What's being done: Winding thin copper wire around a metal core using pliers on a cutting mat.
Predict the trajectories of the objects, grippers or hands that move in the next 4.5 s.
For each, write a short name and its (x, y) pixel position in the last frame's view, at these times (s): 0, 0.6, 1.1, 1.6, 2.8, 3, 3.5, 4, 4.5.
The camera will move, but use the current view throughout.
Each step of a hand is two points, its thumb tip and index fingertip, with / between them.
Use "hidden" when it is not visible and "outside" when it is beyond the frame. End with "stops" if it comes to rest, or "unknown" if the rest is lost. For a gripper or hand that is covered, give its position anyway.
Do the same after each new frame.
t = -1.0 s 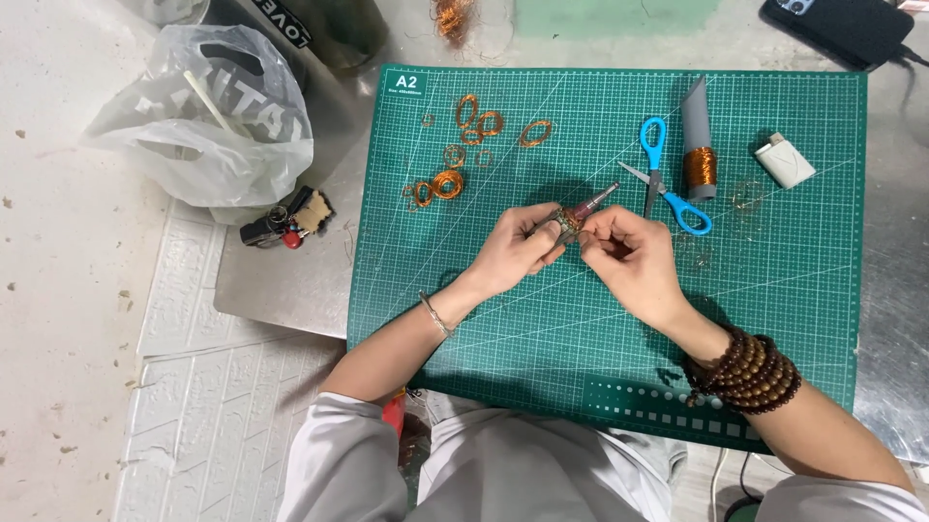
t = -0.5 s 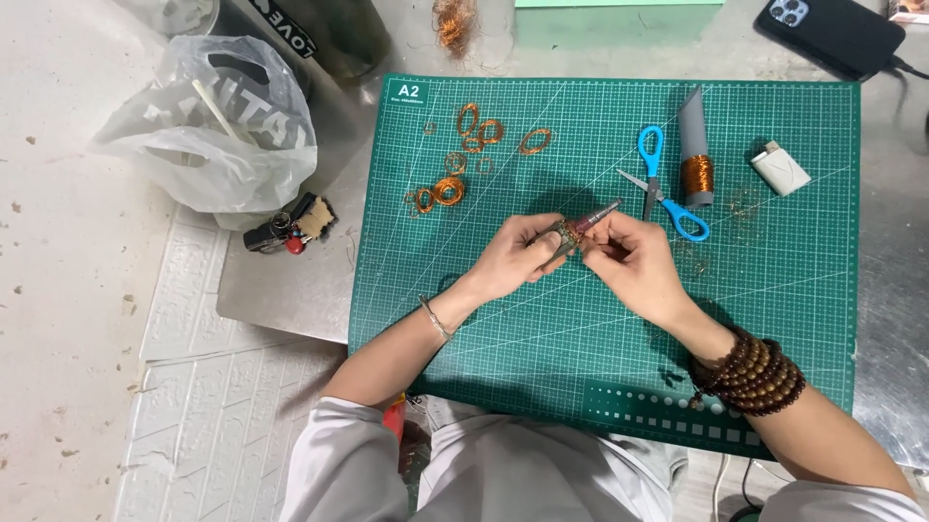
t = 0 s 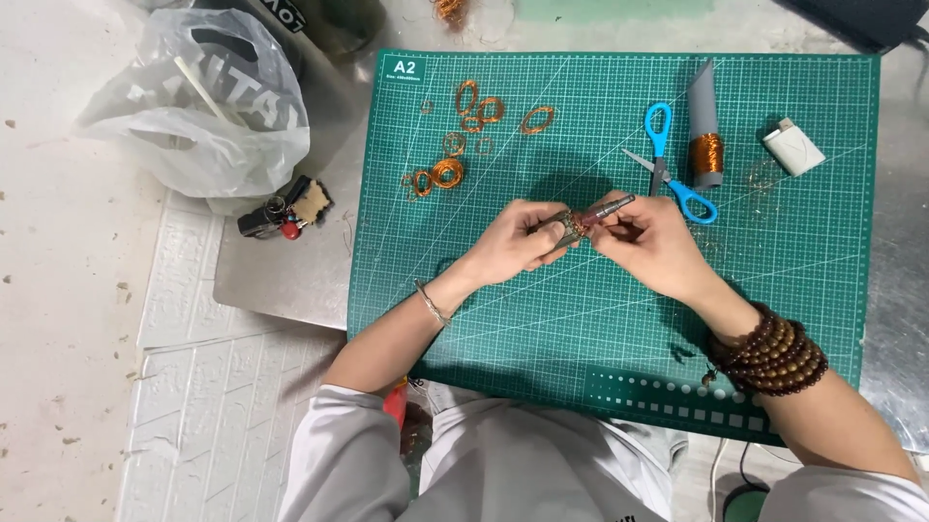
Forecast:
metal motor armature with copper windings: (573, 226) (571, 217) (577, 248) (576, 284) (566, 209) (562, 208) (563, 203) (577, 207) (561, 206)
thin copper wire strand: (591, 235) (592, 226) (589, 230) (583, 263) (589, 228) (587, 227) (582, 237) (587, 247) (589, 228)
left hand: (564, 229)/(565, 251) (559, 224)/(564, 243) (568, 257)/(558, 270) (571, 298)/(548, 301) (575, 227)/(557, 204) (575, 224)/(558, 205) (575, 219)/(556, 193) (578, 231)/(563, 195) (576, 222)/(564, 202)
right hand: (591, 228)/(602, 243) (599, 232)/(601, 240) (597, 249)/(591, 248) (590, 272)/(599, 281) (595, 227)/(590, 231) (595, 226)/(586, 230) (589, 238)/(585, 244) (591, 246)/(588, 255) (596, 225)/(592, 235)

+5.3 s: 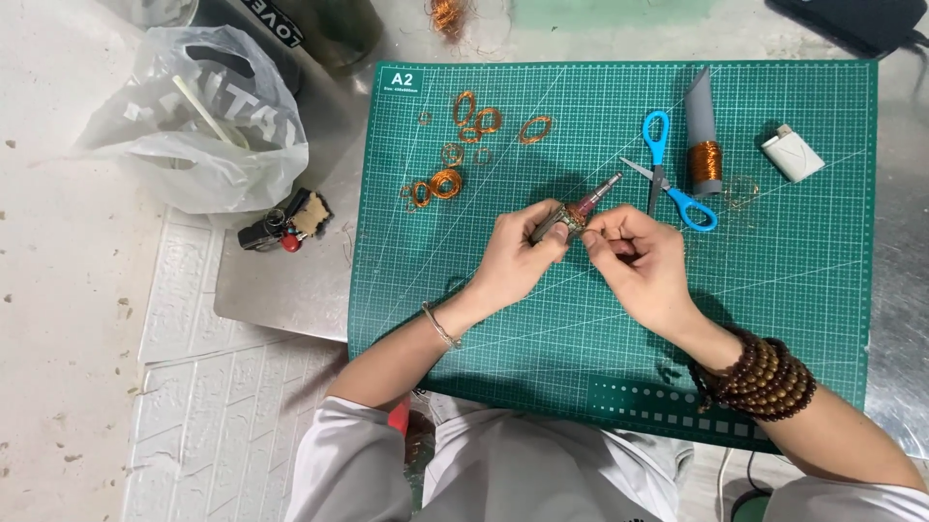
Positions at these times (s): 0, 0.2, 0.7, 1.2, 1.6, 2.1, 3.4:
left hand: (562, 228)/(568, 242) (562, 228)/(568, 247) (560, 228)/(564, 250) (558, 223)/(571, 246) (557, 225)/(581, 215) (559, 213)/(586, 188) (579, 227)/(583, 199)

